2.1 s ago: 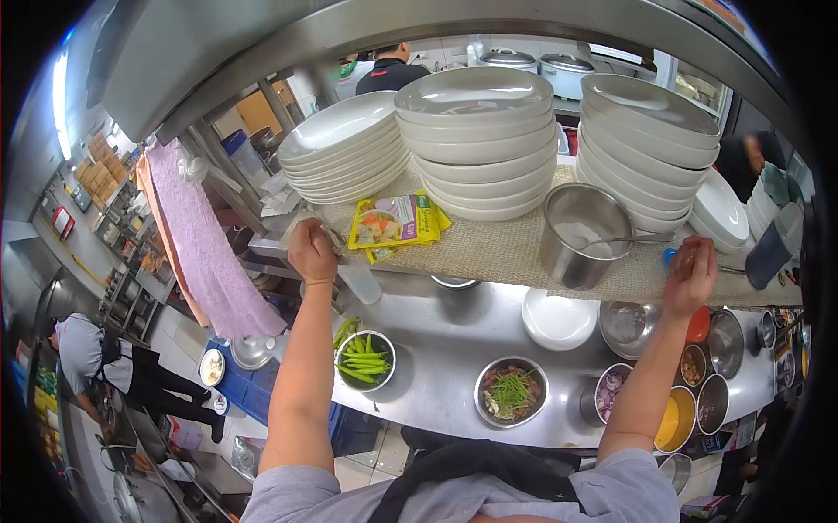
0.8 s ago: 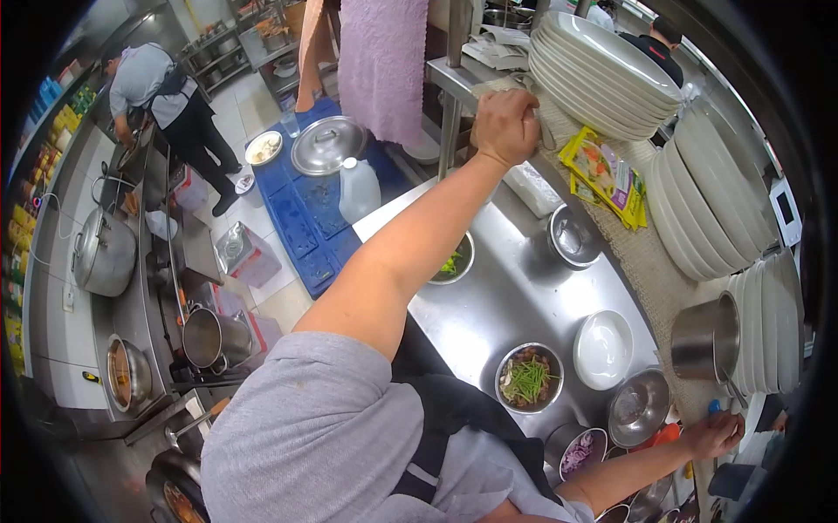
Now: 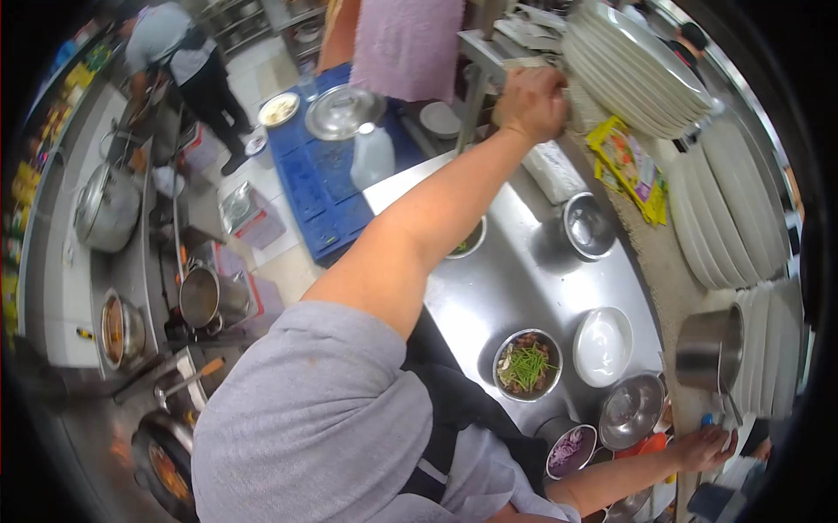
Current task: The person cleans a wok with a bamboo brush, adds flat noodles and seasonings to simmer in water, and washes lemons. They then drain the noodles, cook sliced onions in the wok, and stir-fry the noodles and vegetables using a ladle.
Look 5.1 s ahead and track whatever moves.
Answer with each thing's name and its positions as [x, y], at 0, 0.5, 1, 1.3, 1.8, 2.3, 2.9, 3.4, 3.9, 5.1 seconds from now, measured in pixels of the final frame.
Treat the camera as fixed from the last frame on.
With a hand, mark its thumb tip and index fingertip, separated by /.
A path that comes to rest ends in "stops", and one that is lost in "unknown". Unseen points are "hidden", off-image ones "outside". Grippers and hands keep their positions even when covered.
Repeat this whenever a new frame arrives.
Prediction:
left hand: [558, 92]/[562, 87] [528, 97]/[534, 89] [41, 212]/[39, 205] unknown
right hand: [728, 432]/[736, 426] [690, 427]/[702, 419] [397, 325]/[396, 309] [359, 240]/[364, 232] [269, 179]/[271, 178] [238, 160]/[241, 160] [189, 163]/[192, 164] unknown

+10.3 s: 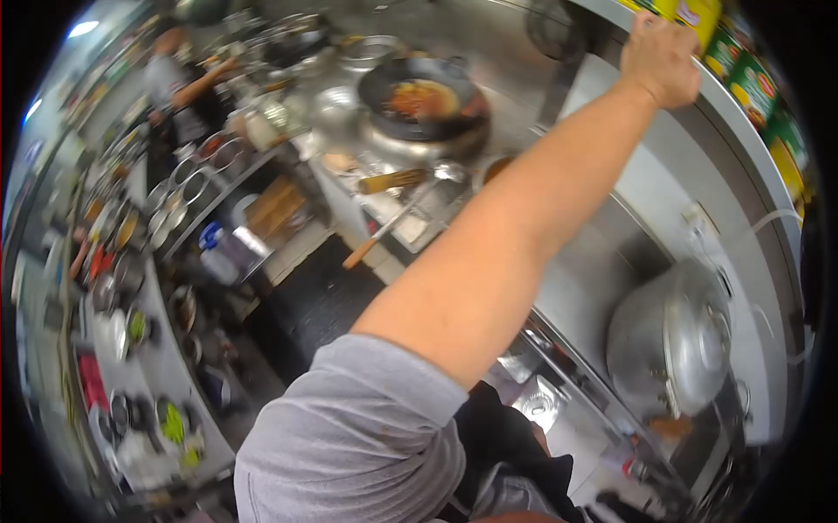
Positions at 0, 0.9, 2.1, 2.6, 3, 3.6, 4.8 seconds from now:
left hand: [692, 65]/[693, 50] [326, 428]/[322, 423] [280, 423]/[281, 421] [265, 396]/[268, 398] [247, 376]/[250, 379] [176, 407]/[177, 405] [175, 432]/[175, 450]
right hand: [521, 429]/[519, 424] [533, 435]/[532, 431] [345, 346]/[345, 344] [276, 298]/[274, 298] [276, 257]/[274, 259] [281, 246]/[281, 250] [221, 247]/[221, 250]

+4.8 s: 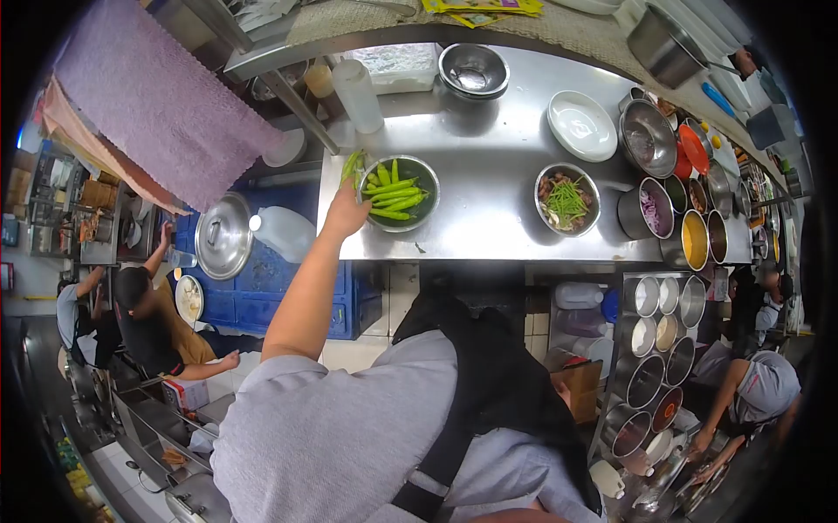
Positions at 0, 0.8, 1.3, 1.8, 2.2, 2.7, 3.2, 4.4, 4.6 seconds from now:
steel bowl of green chilies: [398, 194] [410, 180] [456, 153] [495, 142] [482, 144] stops
left hand: [367, 203]/[351, 178] [383, 198]/[376, 192] [415, 141]/[411, 135] [508, 160]/[514, 155] [536, 295]/[544, 289] [584, 356]/[591, 345] [647, 215]/[660, 204] [541, 153]/[552, 143] [595, 205]/[613, 199]
right hand: [552, 385]/[551, 380] [557, 376]/[556, 369] [544, 353]/[545, 346] [517, 394]/[518, 389] [509, 415]/[511, 410] [503, 441]/[505, 436] [534, 432]/[536, 425] [507, 413]/[507, 408] [499, 401]/[496, 401]

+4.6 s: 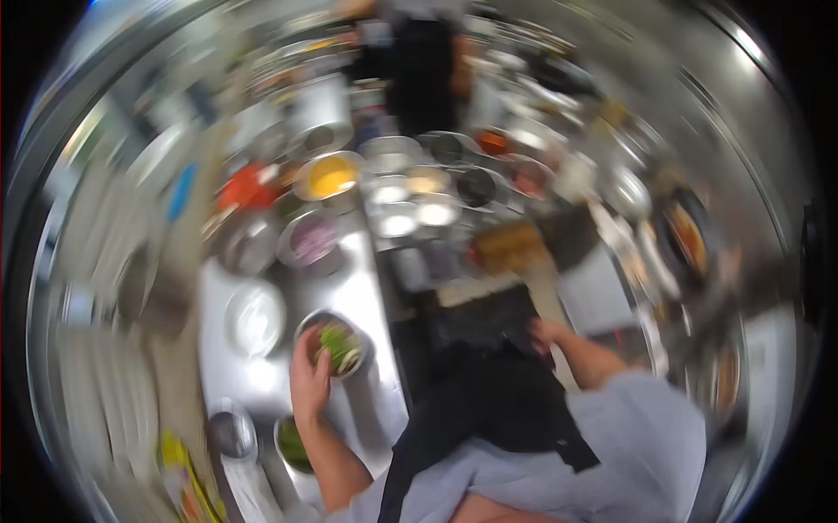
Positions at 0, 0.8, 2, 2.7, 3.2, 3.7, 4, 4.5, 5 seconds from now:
steel bowl for meat and sliced greens: [333, 346] [333, 346] [333, 346] [331, 343] [449, 279] [614, 201] [628, 197] [652, 173] [638, 166]
long steel ladle with wooden handle: hidden [654, 353] [654, 353] [650, 358] [687, 355] [697, 290] [675, 277] [700, 272] [699, 295]
left hand: [329, 356]/[316, 333] [440, 342]/[458, 319] [507, 262]/[504, 250] [341, 366]/[335, 369] [448, 294]/[438, 288] [605, 194]/[607, 189] [614, 189]/[614, 188] [643, 167]/[644, 164] [634, 172]/[630, 165]
right hand: [531, 338]/[532, 339] [580, 366]/[575, 361] [636, 363]/[632, 370] [634, 374]/[634, 375] [687, 371]/[702, 361] [701, 291]/[714, 282] [699, 246]/[698, 250] [712, 273]/[722, 265] [710, 293]/[722, 284]

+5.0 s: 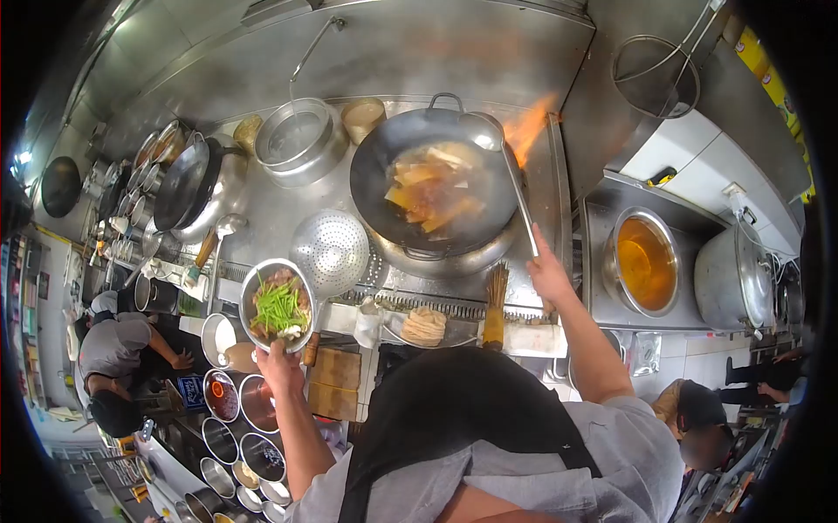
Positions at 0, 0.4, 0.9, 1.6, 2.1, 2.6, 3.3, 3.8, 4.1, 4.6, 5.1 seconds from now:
steel bowl for meat and sliced greens: [278, 306] [259, 341] [274, 321] [271, 321] [274, 336] [283, 311] [338, 215] [293, 277] [280, 288] [371, 156] [384, 186]
long steel ladle with wooden handle: [519, 196] [471, 234] [461, 242] [485, 231] [451, 264] [458, 229] [499, 248] [445, 257] [428, 265] [518, 221] [498, 207]
left hand: [280, 339]/[270, 329] [280, 369]/[270, 356] [288, 343]/[284, 329] [287, 347]/[280, 328] [289, 360]/[281, 344] [292, 338]/[287, 321] [332, 249]/[323, 221] [300, 303]/[289, 279] [291, 313]/[281, 289] [363, 177]/[358, 135] [365, 205]/[352, 165]
right hand: [530, 265]/[538, 224] [481, 283]/[489, 248] [484, 307]/[485, 264] [487, 291]/[505, 254] [457, 294]/[461, 267] [476, 302]/[482, 256] [514, 330]/[524, 292] [452, 295]/[457, 265] [458, 298]/[446, 273] [530, 315]/[542, 273] [537, 287]/[535, 250]

